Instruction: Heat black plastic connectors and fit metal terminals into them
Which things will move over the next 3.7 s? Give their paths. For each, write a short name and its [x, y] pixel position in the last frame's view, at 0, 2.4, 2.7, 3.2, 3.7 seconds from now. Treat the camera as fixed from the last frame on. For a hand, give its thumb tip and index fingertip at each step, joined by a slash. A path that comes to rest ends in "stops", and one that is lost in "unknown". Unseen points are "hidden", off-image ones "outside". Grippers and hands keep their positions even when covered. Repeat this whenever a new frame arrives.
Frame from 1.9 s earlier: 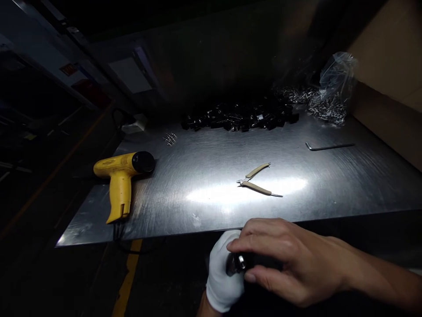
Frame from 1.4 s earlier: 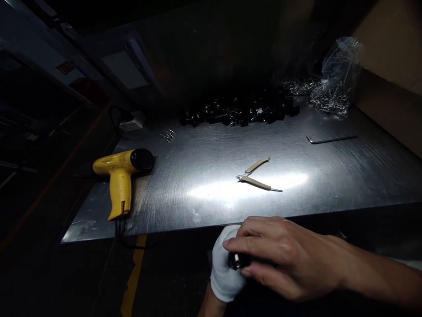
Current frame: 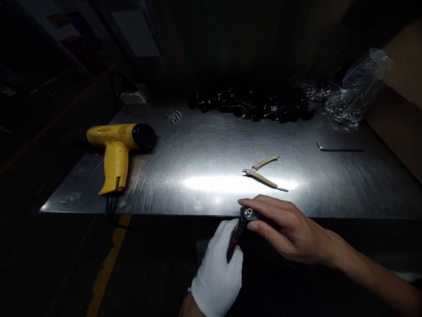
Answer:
yellow heat gun: [117, 143] [289, 135] [278, 139] stops
black and red pliers: [235, 239] [155, 180] [169, 175] stops
black plastic connector: [249, 215] [163, 155] [177, 152] stops
small metal terminal: [248, 212] [164, 154] [178, 151] [179, 149] [181, 149]
left hand: [233, 246]/[240, 218] [160, 179]/[164, 174] [171, 178]/[171, 170] [171, 176]/[175, 170] [171, 177]/[175, 170]
right hand: [254, 229]/[238, 202] [282, 165]/[269, 164] [273, 170]/[270, 179] stops

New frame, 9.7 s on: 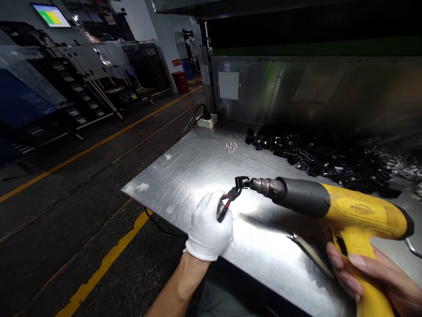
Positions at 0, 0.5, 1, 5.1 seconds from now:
right hand: [354, 261]/[328, 239] [354, 257]/[333, 242] [353, 257]/[334, 243] [356, 272]/[335, 269]

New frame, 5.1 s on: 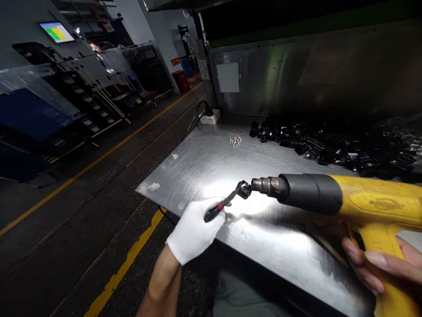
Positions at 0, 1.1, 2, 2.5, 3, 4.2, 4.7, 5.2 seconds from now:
yellow heat gun: [373, 207] [373, 207] [370, 207] [365, 207] [368, 208] [231, 168] [211, 163] [191, 158]
black and red pliers: hidden [219, 207] [219, 206] [219, 208] [220, 206] hidden hidden [253, 206]
black plastic connector: hidden [242, 192] [241, 196] [240, 198] [240, 197] hidden hidden [271, 187]
small metal terminal: hidden [244, 187] [241, 190] [239, 191] [240, 190] hidden hidden [272, 184]
right hand: [373, 260]/[350, 258] [372, 256]/[352, 256] [369, 252]/[352, 256] [372, 253]/[355, 254] [381, 257]/[361, 257] [216, 182]/[217, 190] unknown

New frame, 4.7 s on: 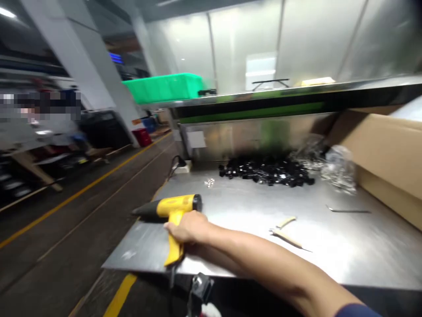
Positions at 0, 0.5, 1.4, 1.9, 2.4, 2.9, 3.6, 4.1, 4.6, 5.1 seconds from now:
yellow heat gun: [198, 207] [179, 206] stops
black and red pliers: hidden [241, 227] [256, 212] [256, 214] [257, 214] [257, 214] [260, 216] [262, 216] [265, 218] [268, 217]
black plastic connector: hidden [248, 208] [265, 198] [265, 200] [267, 200] [267, 202] [272, 203] [273, 203] stops
metal hex key: [348, 210] [348, 210] [284, 193] [283, 193] [283, 195] [284, 197] [285, 200] [288, 197] stops
small metal terminal: hidden [243, 208] [260, 201] [261, 203] [262, 204] hidden hidden hidden hidden hidden

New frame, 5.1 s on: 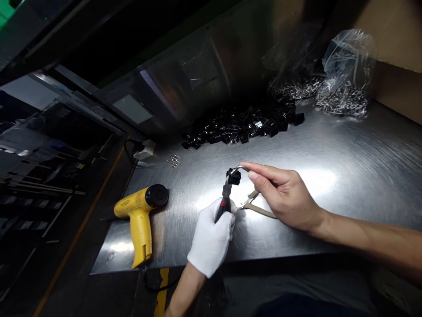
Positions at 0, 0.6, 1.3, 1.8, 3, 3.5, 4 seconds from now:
black and red pliers: [224, 202] [227, 199] [232, 197] [213, 188] hidden outside [408, 304]
black plastic connector: [234, 177] [235, 174] [236, 172] [215, 164] hidden hidden hidden
metal hex key: [247, 168] [246, 167] [246, 168] [256, 146] [274, 133] [346, 129] [330, 142]
left hand: [233, 219]/[235, 215] [236, 217]/[237, 213] [248, 215]/[248, 212] [228, 207]/[229, 199] unknown
right hand: [251, 177]/[241, 165] [250, 178]/[242, 163] [250, 179]/[242, 162] [260, 153]/[252, 145] [278, 133]/[267, 133] [354, 125]/[334, 137] [329, 145]/[318, 142]

